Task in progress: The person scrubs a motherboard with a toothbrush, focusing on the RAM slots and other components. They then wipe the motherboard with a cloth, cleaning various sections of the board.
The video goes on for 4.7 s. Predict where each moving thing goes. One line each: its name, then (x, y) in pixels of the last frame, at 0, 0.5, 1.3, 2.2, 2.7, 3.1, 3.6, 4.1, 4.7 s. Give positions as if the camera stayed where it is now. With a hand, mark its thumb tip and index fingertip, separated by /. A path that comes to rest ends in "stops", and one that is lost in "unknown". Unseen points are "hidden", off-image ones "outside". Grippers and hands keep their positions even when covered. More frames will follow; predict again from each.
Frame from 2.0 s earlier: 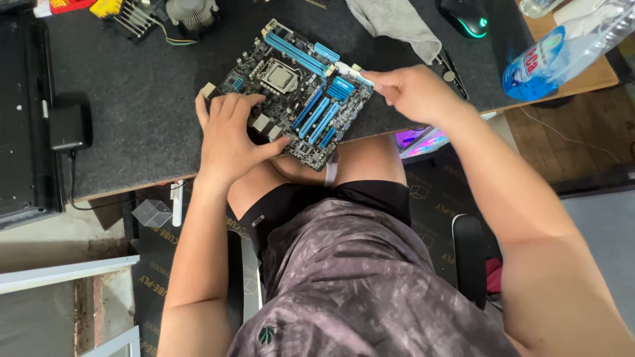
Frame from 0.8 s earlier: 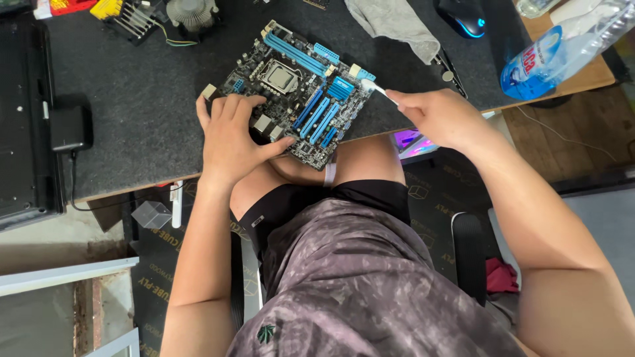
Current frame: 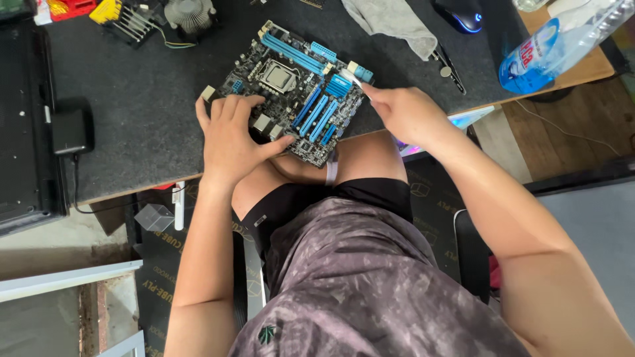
white toothbrush: (363, 87) (357, 81) (379, 88) (367, 113) (381, 116) (384, 114) (390, 113) (391, 120) (356, 131)
right hand: (378, 105)/(361, 92) (370, 101)/(355, 83) (396, 101)/(379, 89) (375, 134)/(367, 119) (388, 125)/(375, 107) (391, 127)/(380, 117) (399, 124)/(390, 108) (396, 116)/(409, 89) (358, 124)/(376, 95)

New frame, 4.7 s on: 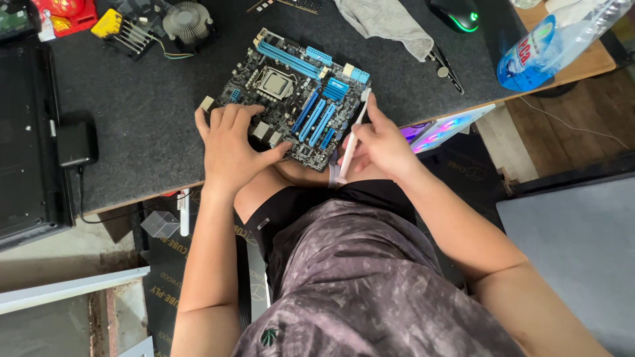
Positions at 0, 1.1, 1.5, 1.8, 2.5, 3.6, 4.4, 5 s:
white toothbrush: (354, 134) (370, 115) (365, 108) (369, 119) (352, 131) (347, 134) (346, 133) (358, 123)
right hand: (356, 127)/(373, 98) (370, 128)/(361, 104) (372, 128)/(363, 107) (376, 128)/(362, 108) (368, 154)/(352, 138) (364, 160)/(344, 135) (359, 153)/(343, 135) (368, 144)/(355, 137)

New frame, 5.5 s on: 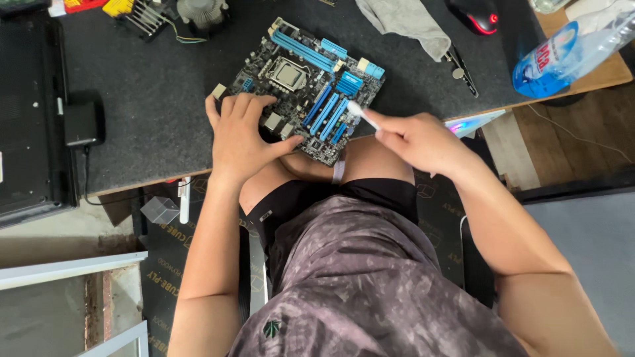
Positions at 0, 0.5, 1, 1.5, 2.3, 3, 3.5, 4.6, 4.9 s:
white toothbrush: (375, 125) (367, 107) (376, 106) (361, 101) (374, 102) (368, 93) (390, 103) (391, 97) (378, 89)
right hand: (381, 135)/(361, 116) (373, 114)/(355, 96) (385, 113)/(368, 98) (378, 112)/(358, 100) (381, 114)/(366, 97) (374, 107)/(362, 92) (383, 96)/(373, 80) (395, 99)/(385, 85) (386, 94)/(376, 82)

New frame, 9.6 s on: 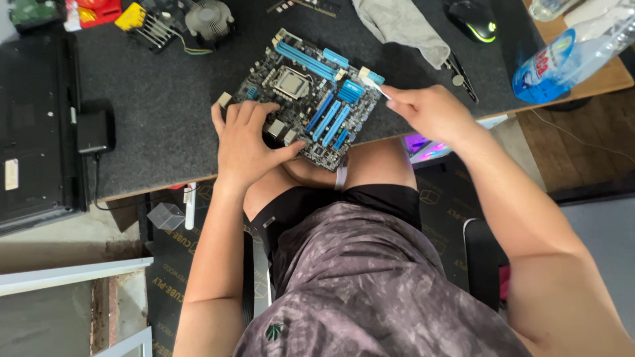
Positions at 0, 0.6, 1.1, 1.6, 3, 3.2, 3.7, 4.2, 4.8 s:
white toothbrush: (387, 96) (400, 102) (395, 105) (389, 102) (381, 119) (390, 115) (376, 131) (378, 134) (380, 134)
right hand: (392, 105)/(382, 92) (407, 109)/(399, 98) (402, 110)/(393, 98) (394, 104)/(388, 94) (386, 134)/(379, 125) (395, 125)/(385, 112) (382, 142)/(369, 128) (383, 145)/(372, 127) (385, 145)/(375, 130)

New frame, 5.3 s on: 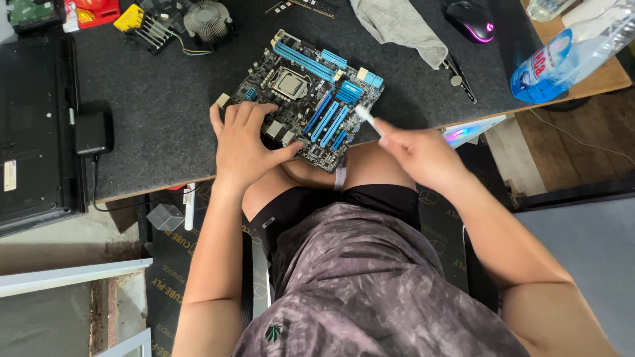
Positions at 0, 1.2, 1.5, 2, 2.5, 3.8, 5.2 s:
black and blue motherboard: (304, 101) (304, 101) (304, 101) (304, 101) (301, 101) (285, 101) (294, 106)
white toothbrush: (379, 130) (373, 96) (376, 87) (376, 94) (399, 111) (352, 136) (350, 99)
left hand: (298, 146)/(275, 112) (302, 145)/(277, 114) (303, 144)/(277, 112) (301, 143)/(277, 111) (281, 141)/(267, 102) (252, 89)/(245, 56) (270, 121)/(237, 83)
right hand: (382, 143)/(375, 131) (377, 109)/(371, 98) (384, 92)/(369, 81) (381, 99)/(369, 86) (409, 116)/(395, 101) (362, 158)/(350, 134) (365, 117)/(355, 100)

